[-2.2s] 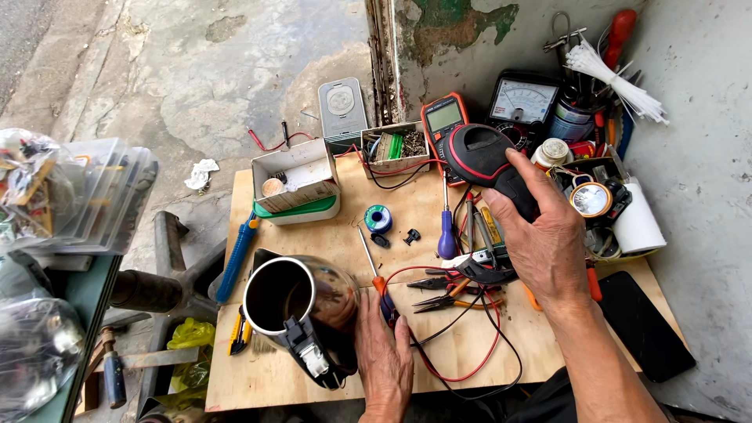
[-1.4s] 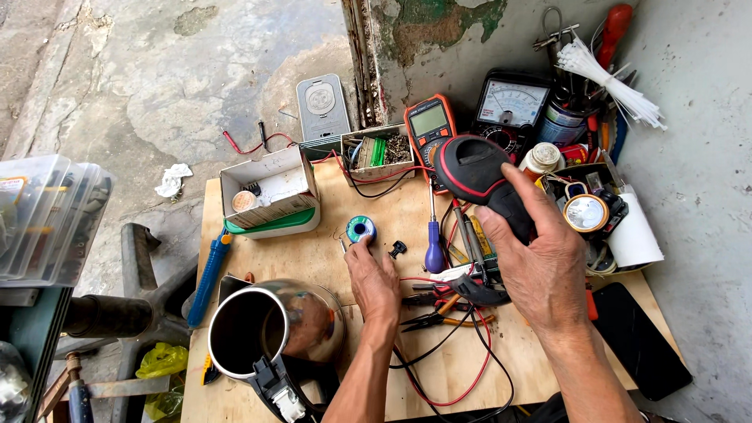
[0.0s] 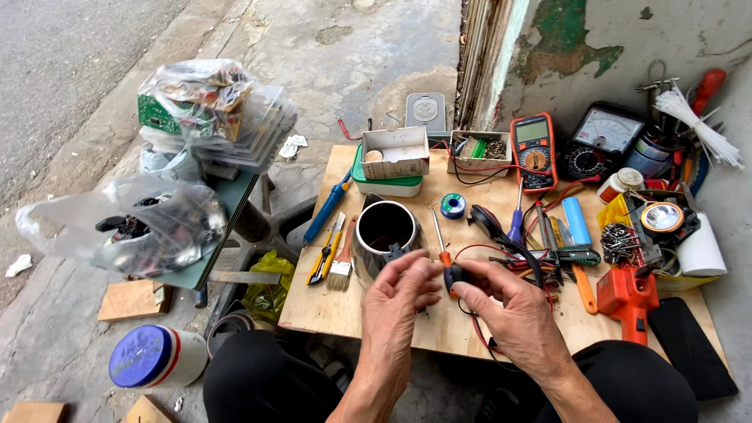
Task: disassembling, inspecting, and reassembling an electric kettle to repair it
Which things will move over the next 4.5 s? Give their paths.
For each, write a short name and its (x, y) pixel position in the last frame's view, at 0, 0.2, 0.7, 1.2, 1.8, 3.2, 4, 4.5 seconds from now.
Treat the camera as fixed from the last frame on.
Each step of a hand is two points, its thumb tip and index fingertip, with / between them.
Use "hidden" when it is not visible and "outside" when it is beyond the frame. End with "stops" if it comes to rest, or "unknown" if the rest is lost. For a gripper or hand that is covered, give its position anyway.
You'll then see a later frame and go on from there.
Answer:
stainless steel kettle body: (388, 241) (388, 241) (390, 251) (388, 253) (384, 253) stops
small black plastic switch lever: (455, 277) (463, 271) (440, 277) (449, 276) (441, 277) (445, 296) (446, 276) (442, 279)
left hand: (424, 260)/(428, 251) (376, 295)/(378, 283) (432, 292)/(437, 274) (430, 293)/(436, 272) (420, 287)/(436, 272) (437, 303)/(436, 277) (424, 299)/(420, 288) (437, 298)/(437, 280)
right hand: (457, 292)/(455, 266) (458, 284)/(459, 262) (434, 288)/(437, 269) (445, 289)/(450, 269) (435, 287)/(436, 270) (470, 290)/(452, 280) (441, 286)/(444, 270) (437, 286)/(435, 268)

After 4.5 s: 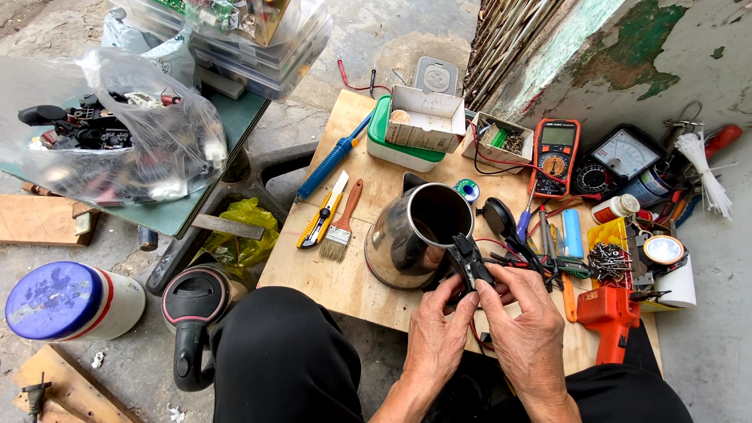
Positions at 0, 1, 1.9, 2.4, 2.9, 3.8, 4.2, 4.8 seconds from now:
stainless steel kettle body: (419, 235) (419, 236) (419, 234) (430, 233) (431, 235) (445, 236) (455, 239) (506, 283)
black kettle lid and handle assembly with red trim: (512, 236) (512, 236) (512, 236) (512, 236) (512, 236) (515, 242) (563, 219) (506, 205)
small black plastic switch lever: (478, 275) (475, 276) (473, 274) (474, 269) (473, 265) (471, 261) hidden hidden
left hand: (473, 295)/(467, 274) (491, 292)/(466, 278) (489, 284)/(471, 277) (489, 273)/(477, 274) (483, 262)/(467, 297) (484, 266)/(473, 288) (471, 265)/(467, 276) (470, 149)/(442, 137)
right hand: (483, 284)/(485, 265) (503, 274)/(490, 264) (503, 274)/(487, 267) (524, 297)/(509, 293) (530, 299)/(514, 298) (548, 285)/(548, 278) (582, 262)/(594, 246) (558, 284)/(579, 240)

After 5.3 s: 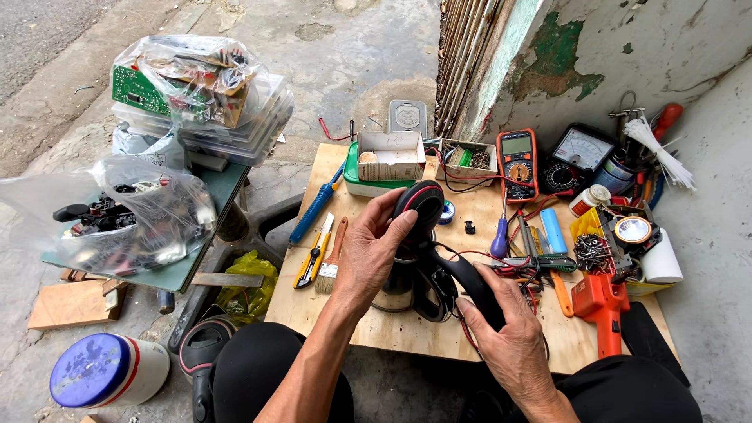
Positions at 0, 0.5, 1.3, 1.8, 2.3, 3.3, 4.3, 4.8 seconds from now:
stainless steel kettle body: (402, 277) (402, 277) (402, 277) (402, 277) (402, 277) (402, 277) (395, 254) (383, 252)
black kettle lid and handle assembly with red trim: (435, 243) (433, 238) (442, 253) (452, 256) (436, 253) (428, 251) (478, 283) (495, 258)
left hand: (412, 215)/(408, 190) (410, 209)/(405, 184) (433, 236)/(430, 213) (464, 247)/(459, 225) (434, 246)/(434, 216) (403, 230)/(403, 193) (391, 277)/(387, 225) (439, 264)/(446, 235)
right hand: (461, 303)/(478, 266) (460, 308)/(481, 269) (453, 326)/(474, 292) (445, 324)/(459, 306) (444, 323)/(463, 290) (449, 321)/(473, 291) (456, 319)/(465, 303) (513, 318)/(499, 294)

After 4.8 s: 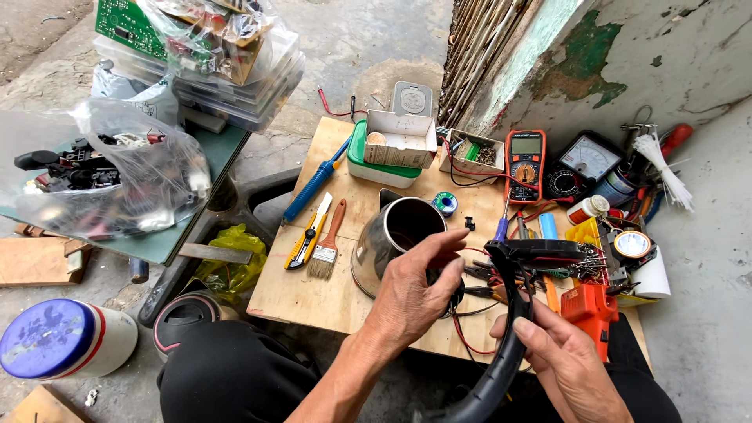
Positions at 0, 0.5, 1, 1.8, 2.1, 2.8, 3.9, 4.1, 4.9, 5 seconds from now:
stainless steel kettle body: (397, 243) (397, 243) (397, 243) (397, 243) (405, 242) (413, 246) (409, 233) (406, 236) stops
black kettle lid and handle assembly with red trim: (513, 261) (503, 265) (504, 264) (504, 264) (524, 250) (509, 234) (490, 255) (477, 255) (462, 275) (462, 273)
left hand: (459, 262)/(468, 232) (469, 267)/(479, 240) (476, 269)/(486, 241) (441, 244)/(450, 218) (376, 231)/(386, 201) (429, 272)/(424, 245) (424, 228)/(437, 210) (420, 223)/(427, 213) (434, 235)/(440, 242) (434, 235)/(437, 239)
right hand: (521, 323)/(504, 296) (530, 321)/(485, 302) (531, 318)/(488, 301) (524, 313)/(489, 297) (529, 300)/(516, 281) (506, 288)/(506, 248) (476, 303)/(492, 273) (471, 305)/(486, 271) (456, 311)/(478, 278) (460, 311)/(478, 277)

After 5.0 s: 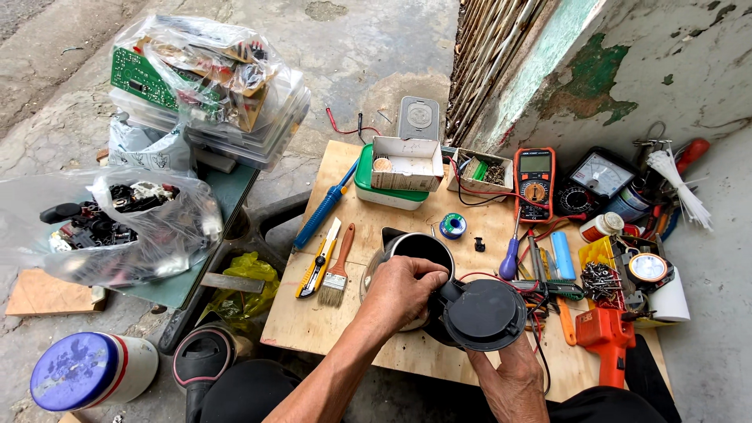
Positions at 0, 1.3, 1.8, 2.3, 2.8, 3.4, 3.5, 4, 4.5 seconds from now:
stainless steel kettle body: (410, 274) (406, 274) (408, 276) (403, 276) (404, 277) (399, 279) (410, 293) stops
black kettle lid and handle assembly with red trim: (472, 309) (476, 297) (480, 313) (479, 313) (482, 310) (452, 283) (438, 277) stops
left hand: (442, 274)/(446, 276) (442, 267)/(447, 263) (445, 278)/(450, 286) (441, 276)/(450, 287) (439, 278)/(452, 276) (455, 286)/(436, 243) (428, 263)/(412, 237) (432, 264)/(429, 234) (424, 271)/(404, 230)
right hand: (472, 345)/(488, 310) (468, 341)/(482, 312) (467, 348)/(479, 339) (461, 342)/(475, 338) (461, 336)/(471, 338) (453, 339)/(466, 312) stops

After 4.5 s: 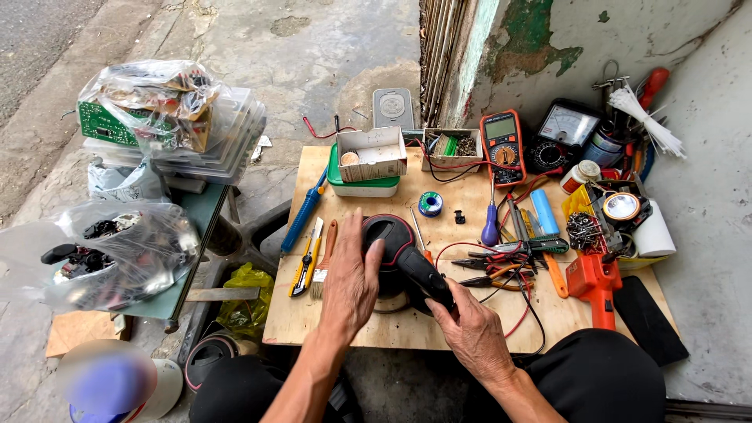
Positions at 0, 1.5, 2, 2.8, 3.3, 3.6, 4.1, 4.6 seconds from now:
stainless steel kettle body: (388, 270) (358, 252) (339, 221) (384, 214) (388, 230) (386, 235) (366, 236) (361, 244)
black kettle lid and handle assembly with red trim: (405, 256) (350, 248) (327, 188) (378, 195) (388, 203) (388, 208) (370, 213) (372, 221)
tiny metal screw: hidden hidden hidden hidden (458, 213) (463, 221) (500, 212) hidden
left hand: (379, 245)/(359, 211) (359, 271)/(381, 274) (326, 197)/(340, 226) (394, 218)/(381, 242) (407, 217)/(392, 248) (406, 219)/(391, 251) (387, 235)/(380, 250) (384, 239)/(365, 253)
right hand: (431, 306)/(442, 280) (406, 323)/(379, 347) (457, 269)/(450, 274) (442, 221)/(443, 223) (469, 213)/(457, 209) (470, 224)/(464, 216) (505, 214)/(508, 206) (479, 218)/(474, 219)

